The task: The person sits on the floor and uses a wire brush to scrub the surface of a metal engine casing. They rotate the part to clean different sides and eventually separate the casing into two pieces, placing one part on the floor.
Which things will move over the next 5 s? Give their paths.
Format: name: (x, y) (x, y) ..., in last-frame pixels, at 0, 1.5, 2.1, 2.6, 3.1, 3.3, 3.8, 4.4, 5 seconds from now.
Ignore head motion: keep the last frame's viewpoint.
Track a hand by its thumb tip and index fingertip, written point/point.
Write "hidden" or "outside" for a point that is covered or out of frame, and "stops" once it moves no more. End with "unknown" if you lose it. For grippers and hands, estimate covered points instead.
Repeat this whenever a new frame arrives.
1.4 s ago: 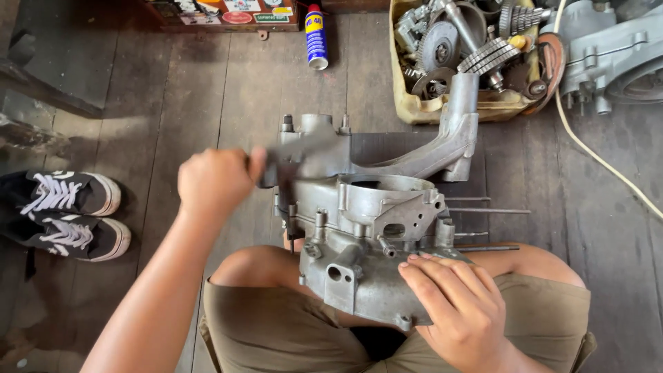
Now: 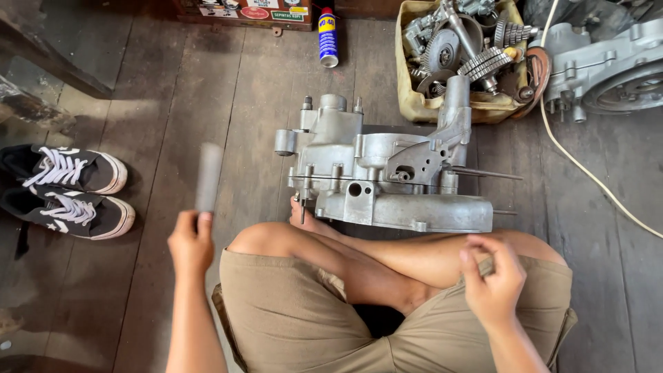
wire brush: (207, 184) (527, 88) (652, 274) (624, 290) (600, 304) (567, 242) (512, 162) (530, 207) (493, 197)
engine casing half with long arm: (373, 153) (392, 137) (391, 143) (394, 149) (403, 145) (400, 144) (392, 147) stops
engine casing half with round housing: (399, 207) (404, 223) (400, 217) (398, 207) (399, 209) (397, 209) (400, 211) (399, 216) (411, 215)
left hand: (209, 217)/(202, 217) (408, 132)/(377, 147) (349, 215)/(348, 171) (369, 227)/(344, 192) (380, 229)/(353, 190) (382, 229)/(346, 199) (381, 228)/(347, 197) (381, 228)/(348, 198) (390, 227)/(351, 201)
right hand: (462, 251)/(471, 240) (528, 88)/(522, 90) (637, 268)/(634, 270) (595, 260)/(608, 247) (581, 334)/(597, 319) (612, 286)/(612, 263) (548, 166)/(549, 158) (583, 207)/(557, 189) (521, 201)/(508, 194)

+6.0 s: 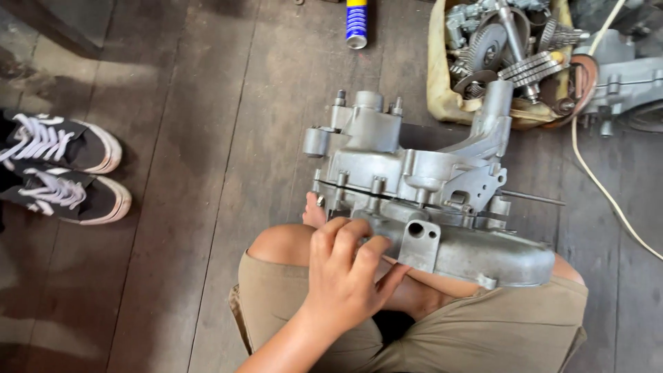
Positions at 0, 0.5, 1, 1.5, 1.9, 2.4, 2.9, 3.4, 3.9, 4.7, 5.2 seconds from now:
engine casing half with long arm: (414, 168) (408, 161) (431, 175) (418, 172) (433, 198) (423, 239) (446, 199) (483, 159) (496, 139) (454, 142) (444, 150)
engine casing half with round housing: (451, 249) (443, 247) (459, 261) (445, 240) (440, 251) (470, 185) (463, 121) (457, 76) (468, 54) (438, 59) (424, 74)
left hand: (407, 258)/(388, 237) (411, 270)/(397, 231) (396, 253)/(382, 224) (411, 252)/(381, 232) (380, 243)/(378, 247) (454, 112)/(413, 140) (395, 95)/(368, 54) (387, 109)/(387, 97) (390, 80)/(399, 84) (380, 88)/(385, 72) (380, 98)/(367, 86)

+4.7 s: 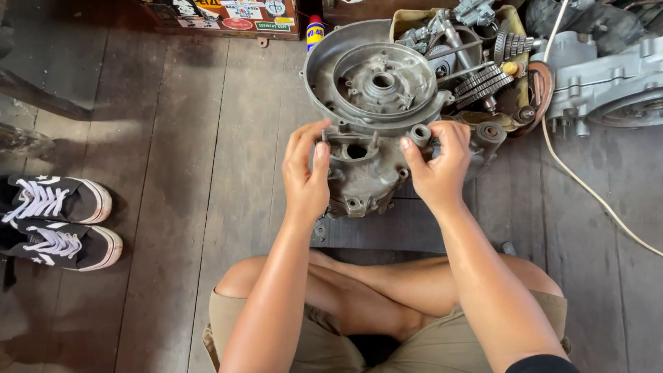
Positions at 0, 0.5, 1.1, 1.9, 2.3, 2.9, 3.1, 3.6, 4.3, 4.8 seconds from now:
engine casing half with long arm: (399, 181) (395, 187) (392, 178) (404, 202) stops
engine casing half with round housing: (375, 109) (370, 119) (375, 118) (369, 137) (369, 134) (370, 130) (376, 129) (327, 99) (142, 221) (182, 240)
left hand: (322, 143)/(330, 125) (332, 147)/(324, 134) (324, 119)/(337, 134) (322, 145)/(337, 161) (321, 142)/(337, 158) (330, 139)/(339, 144) (337, 138)/(344, 144) (222, 186)/(240, 183) (140, 276)/(139, 274) (181, 299)/(186, 298)
right hand: (402, 138)/(423, 143) (397, 132)/(419, 137) (403, 128)/(423, 137) (403, 143)/(426, 148) (403, 137)/(422, 141) (484, 67)/(441, 84) (495, 63)/(445, 77) (516, 5)/outside (485, 211)/(488, 193) (460, 164)/(461, 147)

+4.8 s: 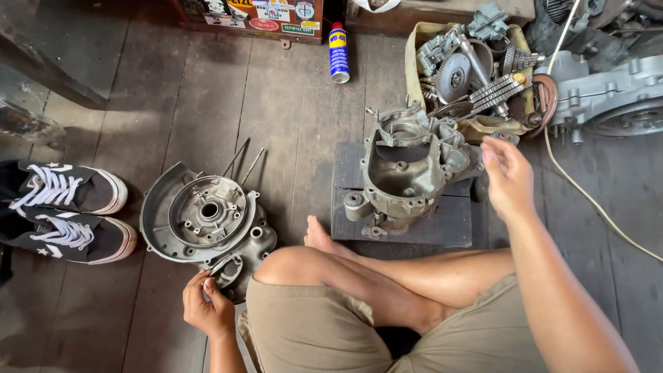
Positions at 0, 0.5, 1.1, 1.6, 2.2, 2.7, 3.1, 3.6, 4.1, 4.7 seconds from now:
engine casing half with long arm: (416, 166) (410, 164) (399, 165) (424, 162) (433, 174) (415, 185) (415, 187) (408, 189) stops
left hand: (207, 279)/(211, 279) (214, 287)/(216, 282) (374, 146)/(353, 150) (364, 182)/(375, 129) (352, 205)/(378, 163) (357, 207)/(371, 171) (359, 210)/(370, 178) (356, 216)/(368, 184) (358, 217)/(370, 184) (385, 235)/(373, 171)
right hand: (485, 155)/(485, 141) (446, 124)/(449, 140) (426, 133)/(433, 144) (462, 160)/(462, 150) (434, 220)/(449, 195) (422, 230)/(440, 202) (510, 194)/(510, 197) (482, 177)/(486, 176) (462, 196)/(461, 204) (479, 205)/(475, 197)

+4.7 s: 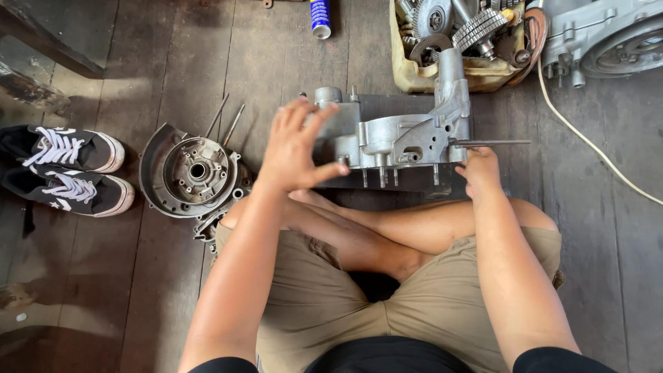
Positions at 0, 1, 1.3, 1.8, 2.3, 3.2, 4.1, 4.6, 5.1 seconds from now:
wire brush: hidden hidden hidden hidden hidden hidden (632, 213) (579, 154) (557, 151)
engine casing half with long arm: (394, 137) (384, 120) (389, 121) (397, 123) (395, 120) (398, 127) (407, 145) (397, 145) (397, 145)
left hand: (352, 172)/(336, 106) (324, 181)/(311, 124) (324, 180)/(317, 122) (327, 181)/(331, 123) (329, 177)/(327, 119) (342, 184)/(327, 125) (341, 191)/(336, 132) (364, 210)/(354, 200) (330, 207)/(329, 193)
right hand: (469, 152)/(466, 144) (459, 120)/(464, 119) (466, 118)/(472, 116) (475, 124)/(483, 120) (480, 125)/(489, 122) (540, 291)/(530, 287) (595, 247)/(600, 231) (513, 200)/(530, 183) (504, 192)/(515, 181)

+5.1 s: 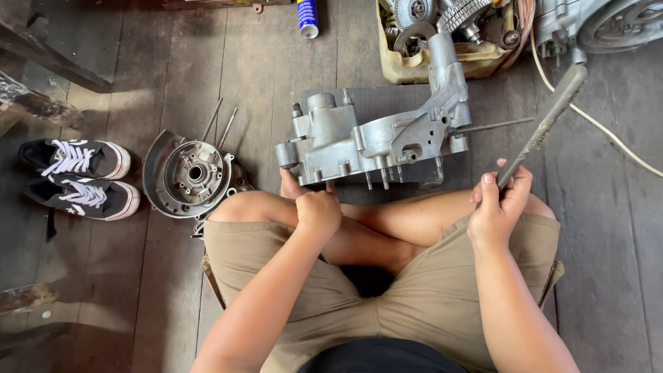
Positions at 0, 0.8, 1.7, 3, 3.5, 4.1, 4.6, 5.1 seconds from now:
wire brush: (541, 130) (471, 165) (470, 159) (449, 168) (450, 169) (443, 182) (439, 171) (441, 173)
left hand: (326, 203)/(325, 190) (365, 196)/(355, 168) (383, 173)/(375, 111) (383, 174)/(368, 118) (382, 175)/(368, 121) (381, 176)/(366, 119) (379, 177)/(368, 120) (362, 182)/(372, 121)
right hand: (490, 177)/(501, 164) (461, 222)/(481, 188) (487, 209)/(492, 173) (467, 208)/(473, 173) (460, 217)/(467, 181) (463, 214)/(467, 179) (447, 225)/(459, 179) (443, 228)/(453, 177)

